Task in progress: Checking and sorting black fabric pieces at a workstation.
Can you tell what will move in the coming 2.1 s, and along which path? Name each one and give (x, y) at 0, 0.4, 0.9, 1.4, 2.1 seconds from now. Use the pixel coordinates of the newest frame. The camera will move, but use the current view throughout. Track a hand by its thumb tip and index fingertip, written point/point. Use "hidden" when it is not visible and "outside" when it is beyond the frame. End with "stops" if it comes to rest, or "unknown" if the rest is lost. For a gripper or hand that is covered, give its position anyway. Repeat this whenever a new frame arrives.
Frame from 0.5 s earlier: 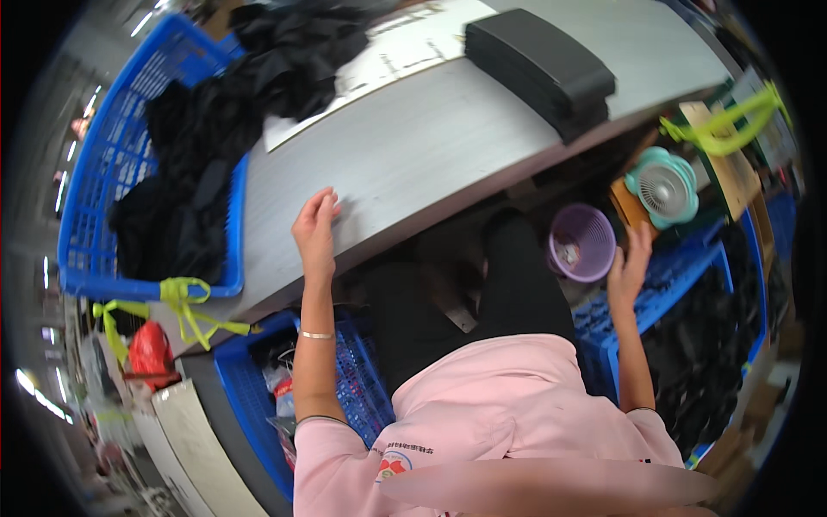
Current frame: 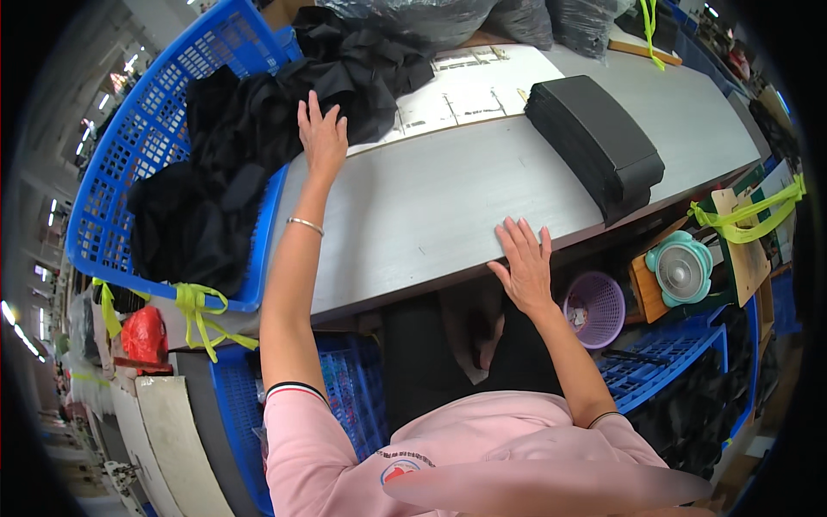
black fabric sleeve piece: hidden (337, 74) (474, 218) (529, 295) (543, 275)
left hand: (343, 122)/(335, 111) (330, 84)/(328, 74) (500, 293)/(517, 285) (534, 352)/(528, 317) (503, 290)/(479, 259)
right hand: (492, 264)/(502, 227) (491, 267)/(501, 230) (484, 284)/(483, 275) (483, 244)/(473, 217) (502, 253)/(503, 232)

